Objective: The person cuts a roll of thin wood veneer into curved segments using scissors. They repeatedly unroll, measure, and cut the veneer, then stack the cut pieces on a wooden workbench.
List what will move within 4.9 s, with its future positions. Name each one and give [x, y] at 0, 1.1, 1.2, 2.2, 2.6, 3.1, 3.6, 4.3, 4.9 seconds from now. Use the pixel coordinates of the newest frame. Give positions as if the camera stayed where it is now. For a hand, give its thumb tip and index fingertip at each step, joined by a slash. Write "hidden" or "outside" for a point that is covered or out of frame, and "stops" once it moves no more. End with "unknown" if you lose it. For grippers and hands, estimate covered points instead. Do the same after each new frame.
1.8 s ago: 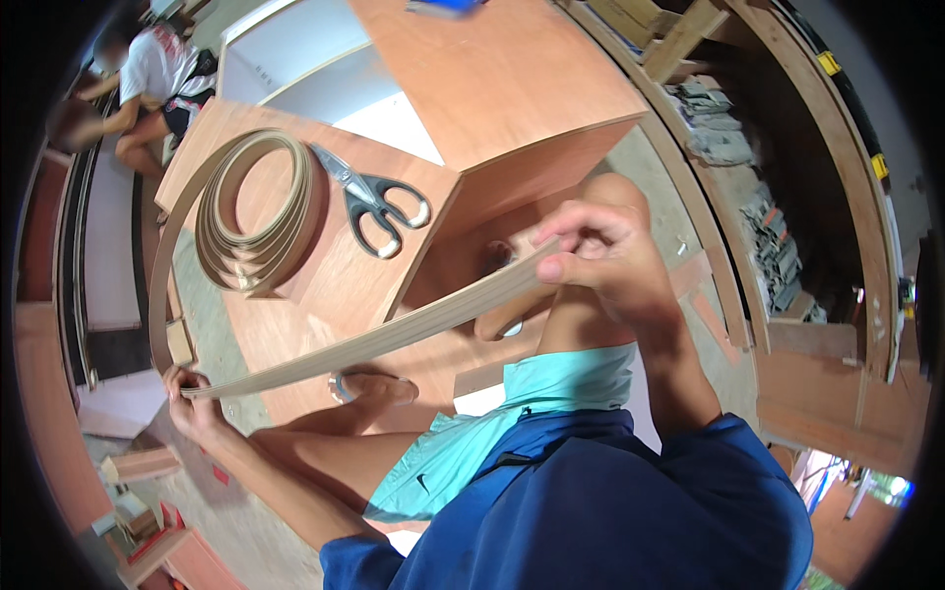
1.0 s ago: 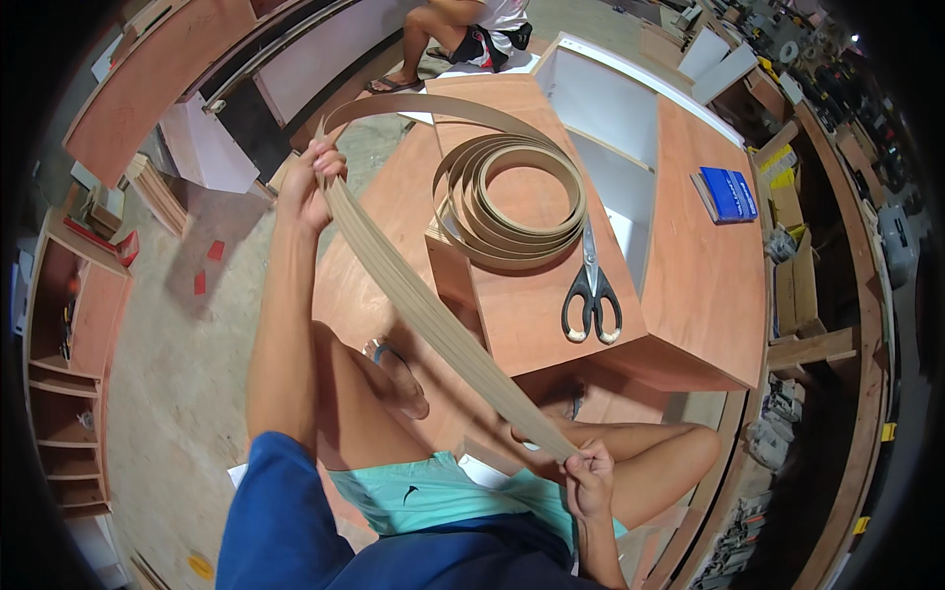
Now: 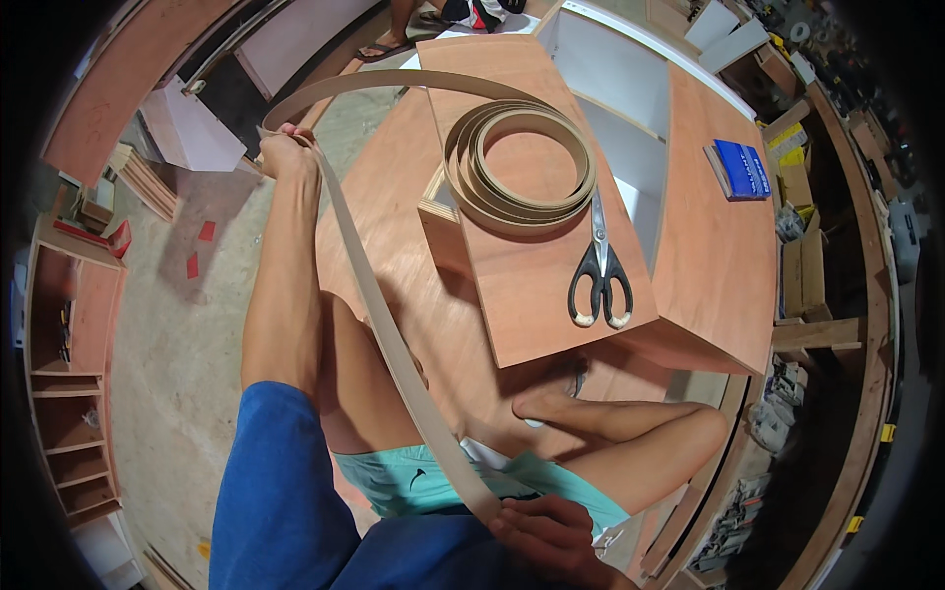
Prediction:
black-handled scissors: [600, 263] [600, 263] [600, 263] [601, 272] [605, 364] [506, 336] [473, 322] [479, 331] [498, 335]
curved veneer strip: [391, 339] [394, 303] [393, 304] [332, 309] [369, 260] [380, 260] [368, 261] [370, 272] [391, 273]
left hand: [271, 134]/[277, 129] [282, 106]/[292, 111] [287, 99]/[298, 107] [367, 199]/[368, 226] [367, 231]/[368, 259] [370, 257]/[374, 279] [356, 264]/[364, 282] [362, 268]/[381, 282] [375, 277]/[402, 279]
right hand: [505, 527]/[501, 523] [538, 427]/[541, 428] [528, 415]/[531, 415] [595, 297]/[619, 299] [589, 417]/[608, 394] [506, 433]/[534, 381] [482, 427]/[519, 372] [482, 440]/[523, 377] [496, 437]/[545, 390]

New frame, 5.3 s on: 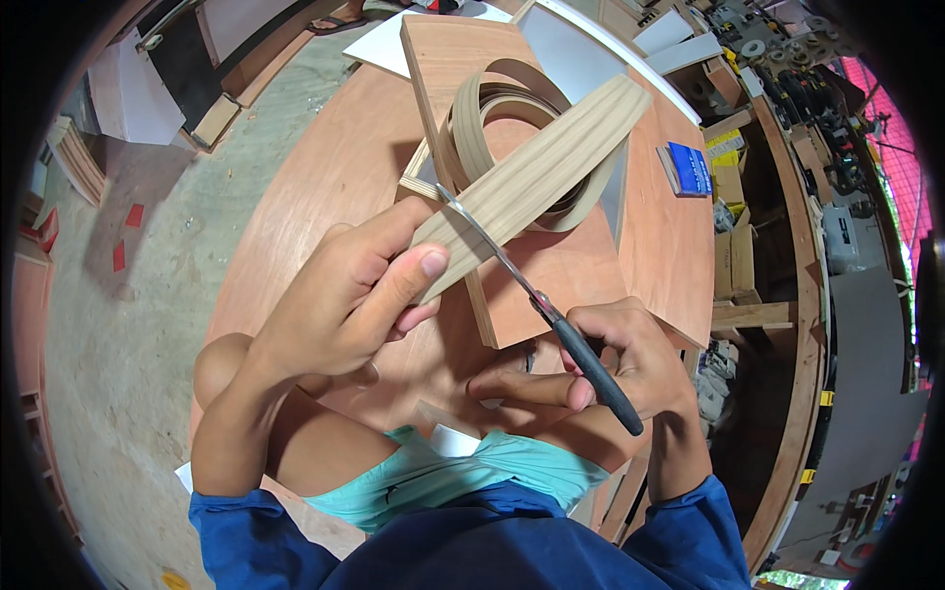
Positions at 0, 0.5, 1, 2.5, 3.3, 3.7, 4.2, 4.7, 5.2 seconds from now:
black-handled scissors: [549, 313] [548, 312] [554, 310] [539, 288] [551, 279] stops
roll of wood veneer: [529, 147] [525, 147] [526, 147] [506, 153] stops
curved veneer strip: [447, 245] [447, 245] [457, 247] [392, 223] [376, 393] [417, 414] [669, 370] [729, 268] [669, 274]
curved veneer strip: hidden hidden hidden [435, 230] [391, 391] [428, 373] [321, 428] [370, 368] [416, 380]
left hand: [438, 247]/[448, 254] [440, 248]/[468, 239] [446, 251]/[473, 237] [381, 220]/[392, 236] [341, 131]/[394, 179] [380, 148]/[376, 215] [360, 159]/[361, 182] [452, 196]/[442, 245] [522, 268]/[512, 289]
right hand: [552, 409]/[577, 365] [550, 406]/[578, 366] [553, 407]/[583, 367] [575, 313]/[581, 291] [435, 460]/[432, 424] [467, 471]/[479, 452] [698, 416]/[661, 411] [731, 277]/[733, 265] [659, 296]/[689, 268]

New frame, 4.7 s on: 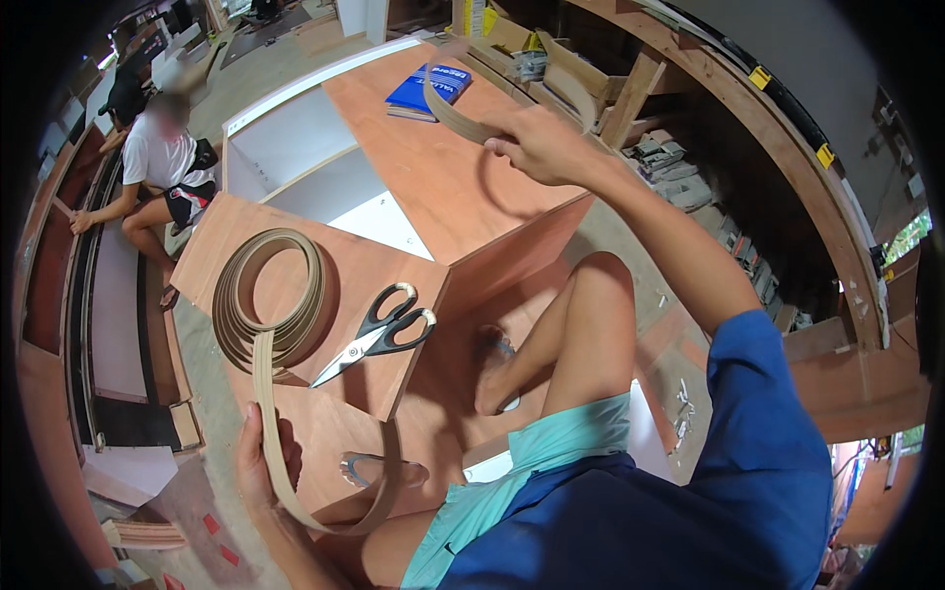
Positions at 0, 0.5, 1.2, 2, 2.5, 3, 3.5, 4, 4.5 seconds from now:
curved veneer strip: [495, 137] [423, 243] stops
curved veneer strip: [303, 513] [328, 500] [330, 497] [327, 472] [303, 432] [323, 476] [341, 491] [390, 328] [362, 279]
left hand: [247, 398]/[271, 422] [321, 379]/[337, 391] [292, 370]/[315, 373] [296, 370]/[319, 372] [321, 412]/[321, 365] [316, 399]/[314, 347] [306, 396]/[335, 385] [316, 454]/[312, 452] [269, 392]/[267, 371]
right hand: [497, 144]/[490, 132] [412, 278]/[394, 238] [330, 377]/[342, 348] [370, 307]/[324, 276] [380, 259]/[364, 243] [358, 320]/[329, 301] [368, 356]/[347, 342] [501, 204]/[519, 171] [500, 266]/[497, 255]

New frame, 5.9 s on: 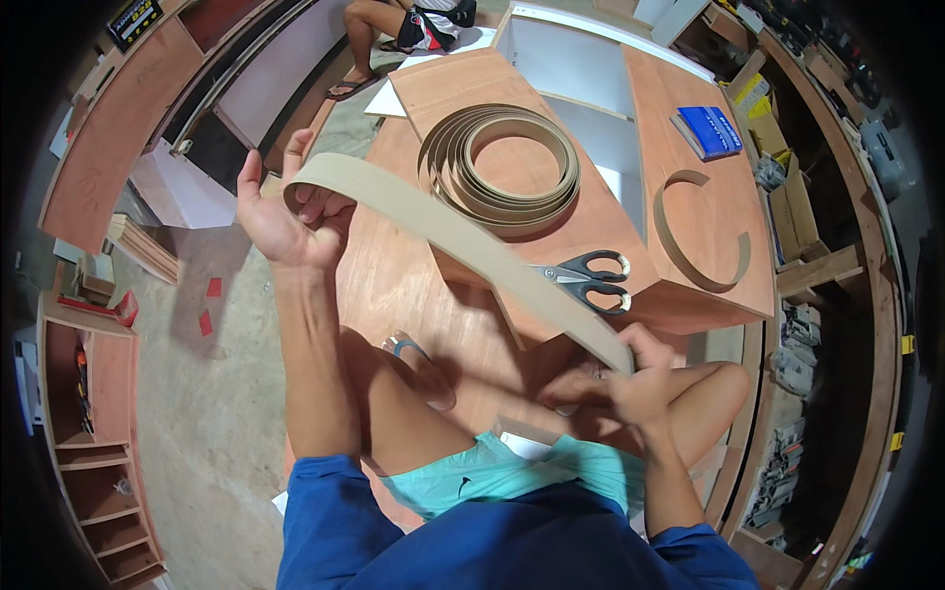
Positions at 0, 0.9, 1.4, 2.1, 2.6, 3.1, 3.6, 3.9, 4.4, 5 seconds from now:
curved veneer strip: [458, 236] [639, 275] [644, 268] [586, 241] [628, 225] [585, 247] [618, 244] [592, 203] [545, 243] [587, 254]
left hand: [264, 152]/[313, 140] [494, 217]/[472, 243] [611, 302]/[567, 276] [545, 198]/[550, 226] [562, 258]/[574, 290] [543, 209]/[559, 240] [519, 179]/[531, 227] [532, 217]/[561, 259] [496, 191]/[537, 225] [574, 239]/[567, 261]
right hand: [609, 354]/[617, 350] [664, 297]/[649, 256] [632, 272]/[634, 264] [576, 265]/[571, 255] [640, 238]/[644, 238] [585, 264]/[590, 251] [617, 254]/[616, 248] [603, 228]/[597, 228] [568, 291]/[574, 278] [587, 266]/[598, 252]

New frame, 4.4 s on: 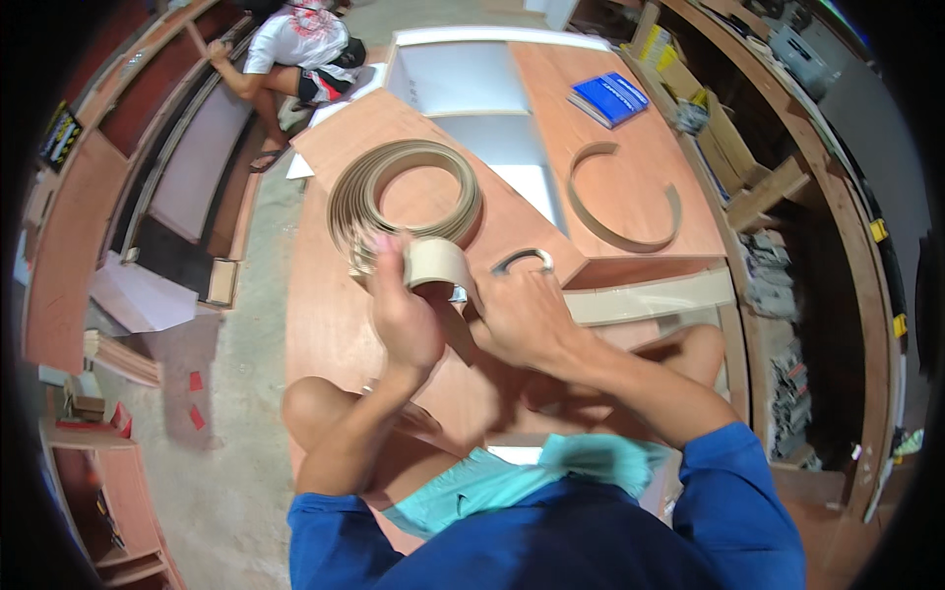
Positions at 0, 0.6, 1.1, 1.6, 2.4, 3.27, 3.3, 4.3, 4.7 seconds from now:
curved veneer strip: [446, 265] [484, 264] [474, 266] [472, 277] [499, 275] [463, 274] [476, 268] [500, 261] [476, 278]
left hand: [381, 236]/[429, 253] [463, 256]/[468, 276] [422, 249]/[430, 293] [411, 284]/[456, 285] [454, 261]/[439, 289] [416, 273]/[470, 276] [427, 281]/[473, 288] [459, 268]/[484, 298] [417, 268]/[468, 286]
right hand: [487, 302]/[490, 287] [489, 275]/[496, 258] [489, 278]/[506, 265] [468, 285]/[476, 259] [524, 282]/[533, 270] [483, 290]/[492, 283] [484, 284]/[495, 276] [512, 273]/[507, 264] [497, 304]/[502, 294]

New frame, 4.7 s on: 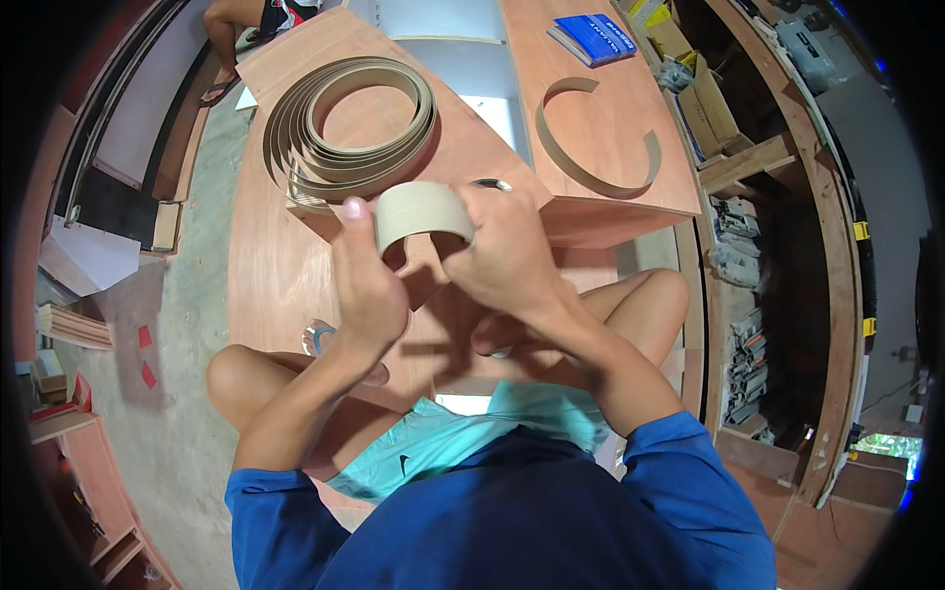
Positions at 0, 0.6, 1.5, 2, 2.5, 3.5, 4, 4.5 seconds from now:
curved veneer strip: [422, 208] [439, 207] [454, 201] [438, 199] [440, 202] [441, 186] [423, 187] [433, 188]
left hand: [350, 195]/[412, 217] [387, 210]/[431, 233] [422, 220]/[425, 242] [389, 209]/[431, 194] [413, 241]/[459, 204] [403, 176]/[404, 216] [372, 164]/[421, 195] [383, 178]/[417, 220]
right hand: [446, 240]/[453, 228] [463, 218]/[464, 202] [474, 215]/[486, 203] [455, 221]/[453, 209] [447, 210]/[462, 208] [440, 198]/[460, 180] [419, 207]/[420, 190] [427, 202]/[444, 185]

